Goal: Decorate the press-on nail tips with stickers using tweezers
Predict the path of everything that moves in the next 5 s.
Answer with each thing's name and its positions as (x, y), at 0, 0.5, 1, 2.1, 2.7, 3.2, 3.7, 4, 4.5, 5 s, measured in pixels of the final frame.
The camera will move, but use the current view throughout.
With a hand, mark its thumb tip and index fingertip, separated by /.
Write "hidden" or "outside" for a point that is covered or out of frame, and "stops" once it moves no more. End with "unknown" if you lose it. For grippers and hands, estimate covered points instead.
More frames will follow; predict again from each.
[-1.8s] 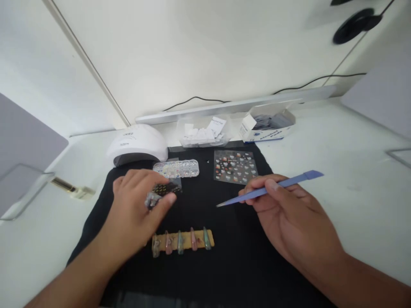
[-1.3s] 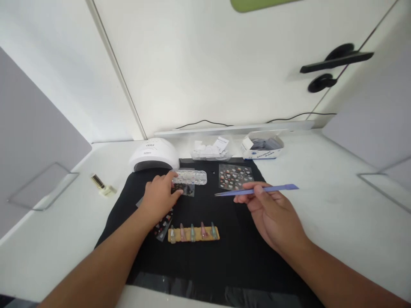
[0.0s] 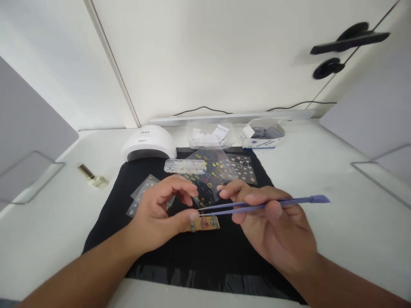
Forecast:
blue-purple tweezers: (263, 204) (251, 208) (248, 210) (251, 210) (248, 212) (256, 219) (244, 213) (247, 214) stops
clear sticker sheet with neon doodles and yellow lettering: (205, 174) (203, 180) (201, 180) (206, 184) (206, 185) (207, 188) stops
left hand: (197, 211)/(196, 191) (206, 226)/(201, 196) (203, 220)/(204, 197) (207, 224)/(207, 203) (207, 223)/(211, 203) (206, 220)/(213, 208) (205, 220)/(211, 212) (205, 217)/(209, 212) (206, 222)/(208, 214) (207, 217)/(209, 214)
right hand: (271, 199)/(251, 199) (273, 206)/(248, 211) (274, 206)/(246, 209) (285, 204)/(259, 213) (297, 206)/(257, 229) (310, 237)/(285, 221) (276, 203)/(253, 232) (266, 198)/(254, 230) (284, 199)/(257, 223) (268, 204)/(254, 230)

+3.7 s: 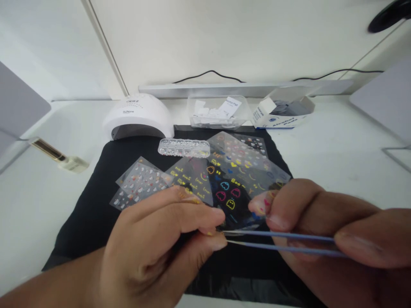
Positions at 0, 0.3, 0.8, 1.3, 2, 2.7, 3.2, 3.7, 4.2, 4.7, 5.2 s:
blue-purple tweezers: hidden hidden (325, 244) hidden hidden hidden (369, 185) (362, 201) hidden hidden hidden
clear sticker sheet with neon doodles and yellow lettering: (223, 181) (223, 181) (223, 182) (222, 182) (216, 174) (227, 176) (267, 156) (252, 200) (245, 184) (232, 186) (231, 186)
left hand: (218, 230)/(234, 223) (220, 226)/(231, 223) (222, 233)/(227, 225) (223, 228)/(233, 229) (227, 243)/(226, 216) (215, 236)/(226, 195) (190, 227)/(196, 204) (191, 236)/(180, 204) (200, 241)/(202, 195) (227, 276)/(245, 219) (223, 252)/(253, 222)

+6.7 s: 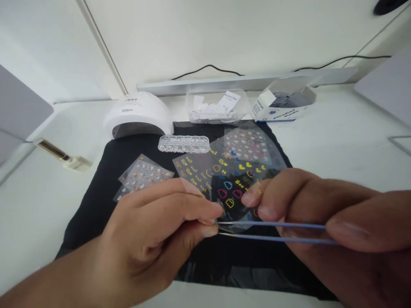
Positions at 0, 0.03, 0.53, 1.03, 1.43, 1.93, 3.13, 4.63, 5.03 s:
blue-purple tweezers: (320, 234) (320, 234) hidden (324, 231) (324, 226) hidden (317, 200) (256, 174) (248, 159)
clear sticker sheet with neon doodles and yellow lettering: (226, 175) (226, 175) (231, 181) (230, 181) (228, 178) (227, 178) (220, 177) (186, 164) (186, 164)
left hand: (208, 223)/(219, 219) (209, 223)/(219, 219) (212, 224)/(228, 227) (214, 224)/(232, 227) (209, 224)/(233, 224) (206, 223)/(229, 223) (199, 215)/(218, 211) (173, 197)/(183, 193) (181, 224)/(187, 203)

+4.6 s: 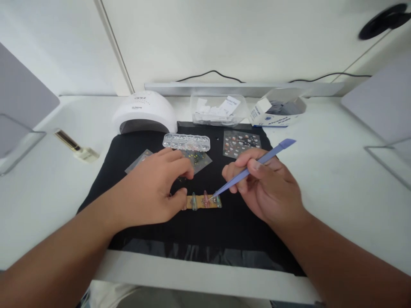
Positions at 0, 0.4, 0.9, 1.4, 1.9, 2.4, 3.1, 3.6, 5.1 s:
blue-purple tweezers: (252, 169) (248, 154) (217, 151) stops
left hand: (179, 188)/(188, 184) (185, 211)/(191, 194) (192, 205)/(193, 200) (190, 200)/(192, 198) (187, 201)/(191, 198) (192, 201)/(193, 200) (187, 197)/(195, 192) (185, 196)/(188, 210) (185, 194)/(191, 204)
right hand: (251, 157)/(240, 166) (242, 145)/(229, 156) (212, 148)/(207, 158) (206, 150)/(203, 160) (206, 150)/(203, 160) (203, 152)/(202, 160) (204, 153)/(202, 160) stops

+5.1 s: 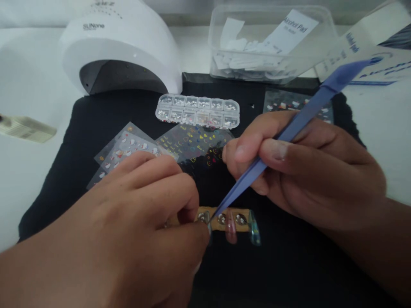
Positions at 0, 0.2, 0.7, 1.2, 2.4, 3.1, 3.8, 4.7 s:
blue-purple tweezers: (288, 136) (291, 134) (294, 134) hidden hidden (313, 125) hidden hidden
left hand: (189, 219)/(200, 234) (193, 226)/(197, 237) (184, 227)/(190, 245) (186, 222)/(190, 243) (190, 230)/(190, 252) (188, 228)/(207, 245) (188, 165)/(184, 121) unknown
right hand: (255, 139)/(245, 163) (254, 138)/(241, 161) (250, 142)/(242, 162) (261, 140)/(246, 165) (270, 135)/(270, 170) unknown

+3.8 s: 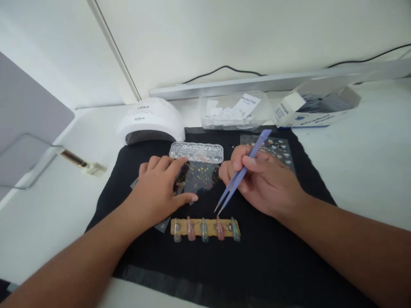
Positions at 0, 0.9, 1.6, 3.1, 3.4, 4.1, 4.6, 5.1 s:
clear sticker sheet with neon doodles and yellow lettering: (195, 175) (187, 183) (184, 201) (206, 218) (207, 221) stops
left hand: (190, 190)/(186, 160) (146, 158)/(154, 161) (164, 200)/(167, 198) (194, 266)/(209, 252) (193, 270)/(213, 255) (203, 287)/(219, 269) (200, 284)/(217, 267) (200, 283)/(218, 267)

